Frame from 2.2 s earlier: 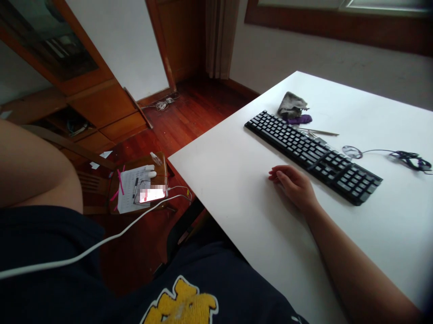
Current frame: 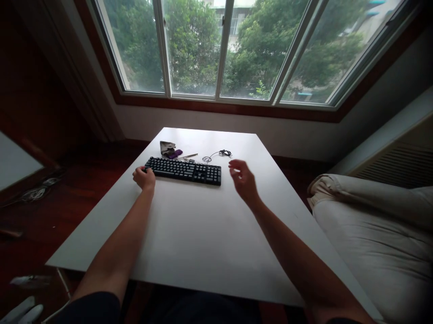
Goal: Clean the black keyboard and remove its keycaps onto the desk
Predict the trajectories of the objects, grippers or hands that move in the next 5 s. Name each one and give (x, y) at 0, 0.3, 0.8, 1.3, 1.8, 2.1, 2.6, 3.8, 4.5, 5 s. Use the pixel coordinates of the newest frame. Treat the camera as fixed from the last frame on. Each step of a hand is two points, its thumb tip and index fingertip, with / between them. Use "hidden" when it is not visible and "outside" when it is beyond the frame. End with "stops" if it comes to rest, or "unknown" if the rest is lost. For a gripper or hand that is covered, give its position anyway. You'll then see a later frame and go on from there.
black wired keyboard: (183, 171) (182, 169) (179, 162) stops
left hand: (149, 171)/(145, 169) (149, 168)/(142, 165) (150, 162)/(144, 159) (174, 167)/(175, 161) (207, 189)/(210, 180) (209, 195)/(211, 180) stops
right hand: (228, 172)/(229, 165) (215, 177)/(219, 170) (209, 171)/(211, 162) (220, 177)/(217, 173) (222, 190)/(221, 180) (216, 196)/(218, 180) unknown

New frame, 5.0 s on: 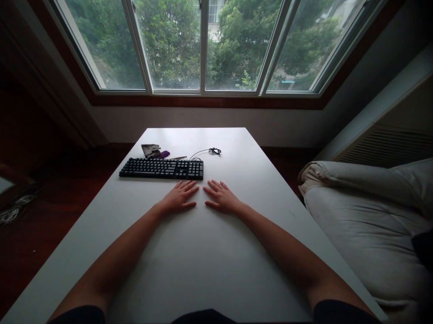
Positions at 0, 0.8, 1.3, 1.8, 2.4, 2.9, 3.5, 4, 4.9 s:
black wired keyboard: (162, 168) (162, 168) (165, 168) (179, 164) (192, 156) (196, 155) (196, 158) (195, 156) (194, 153)
left hand: (196, 205)/(200, 188) (170, 175)/(174, 174) (127, 163)/(125, 164) (135, 159)/(139, 159) (140, 151)/(150, 150) (149, 158)/(155, 154) (154, 160)/(161, 156) (156, 162)/(162, 158) (154, 156)/(161, 153)
right hand: (206, 204)/(204, 188) (207, 195)/(205, 185) (200, 166)/(203, 168) (221, 151)/(219, 155) (244, 149)/(239, 157) (246, 144)/(238, 144) (238, 151)/(237, 147) (228, 144)/(229, 143) (187, 159)/(188, 138)

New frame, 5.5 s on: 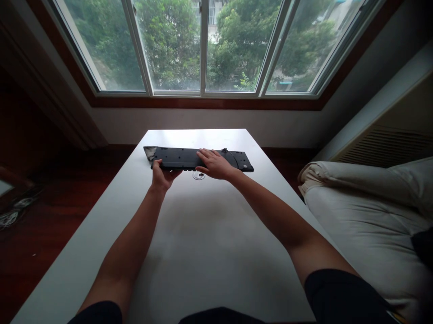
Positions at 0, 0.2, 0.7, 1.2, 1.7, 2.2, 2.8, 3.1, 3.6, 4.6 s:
black wired keyboard: (201, 159) (200, 157) (201, 155) (203, 156) (201, 150) (202, 158) (202, 169) (201, 176) (202, 179) (200, 179)
left hand: (161, 159)/(168, 157) (159, 159)/(166, 156) (156, 159)/(164, 157) (152, 157)/(164, 155) (144, 157)/(158, 156) (152, 155)/(154, 153) (159, 165)/(160, 167) (163, 170)/(161, 174) (166, 173)/(161, 173) (171, 162)/(170, 161)
right hand: (196, 169)/(195, 154) (207, 158)/(205, 147) (251, 161)/(252, 150) (247, 161)/(251, 152) (252, 153)/(254, 148) (249, 151)/(248, 157) (243, 159)/(243, 162) (237, 167)/(237, 168) (235, 169)/(237, 170) (236, 170)/(235, 169)

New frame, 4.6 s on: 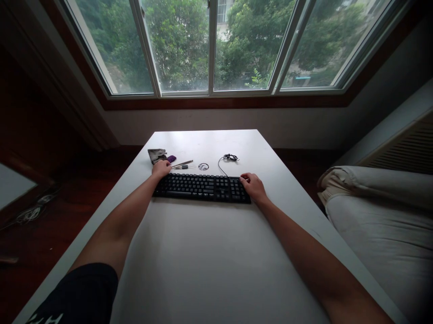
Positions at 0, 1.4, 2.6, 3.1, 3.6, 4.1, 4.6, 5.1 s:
black wired keyboard: (202, 187) (202, 191) (198, 192) (198, 192) (210, 193) stops
thin cleaning brush: (181, 164) (176, 164) hidden (167, 167) (172, 165) (184, 167) (192, 179) (194, 178)
right hand: (242, 178)/(241, 177) (245, 181)/(242, 181) (239, 181)/(237, 180) (241, 180)/(238, 180) (249, 177)/(247, 178) (214, 177)/(211, 170) (201, 180)/(198, 179) (203, 179)/(200, 180)

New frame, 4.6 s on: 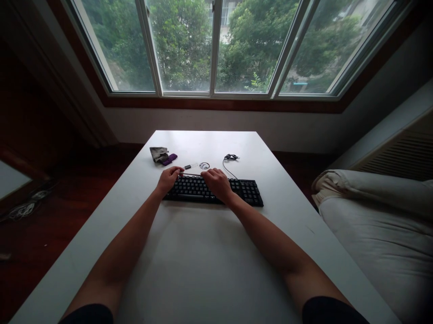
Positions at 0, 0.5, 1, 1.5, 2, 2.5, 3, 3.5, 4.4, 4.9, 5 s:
thin cleaning brush: (196, 176) (198, 175) (185, 175) (182, 175) (183, 175) (185, 176) (193, 177) (188, 177) (191, 176) (196, 177) (199, 177)
left hand: (180, 170)/(184, 171) (166, 170)/(168, 171) (166, 176)/(168, 174) (166, 177)/(171, 172) stops
right hand: (206, 177)/(202, 177) (207, 177)/(204, 177) (195, 177)/(190, 175) (189, 176)/(185, 175) (191, 176)/(187, 177) (194, 178)/(190, 178) (203, 179)/(198, 178) (198, 178)/(195, 178) (201, 178)/(197, 179) (206, 178)/(201, 179) (209, 178)/(205, 179)

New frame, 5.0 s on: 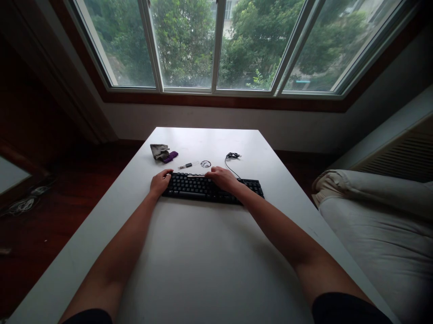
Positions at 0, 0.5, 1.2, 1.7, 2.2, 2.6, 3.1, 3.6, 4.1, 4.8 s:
thin cleaning brush: (202, 176) (199, 175) (203, 175) (203, 176) (208, 176) (207, 177) (208, 176) (215, 177) (211, 177) (217, 177)
right hand: (212, 177)/(207, 177) (210, 177)/(205, 177) (213, 177)/(209, 177) (214, 178)/(207, 177) (219, 177)/(214, 177) (220, 178)/(211, 177) (221, 178)/(212, 176) (224, 178)/(217, 177) (223, 178)/(214, 176) (228, 177)/(219, 176)

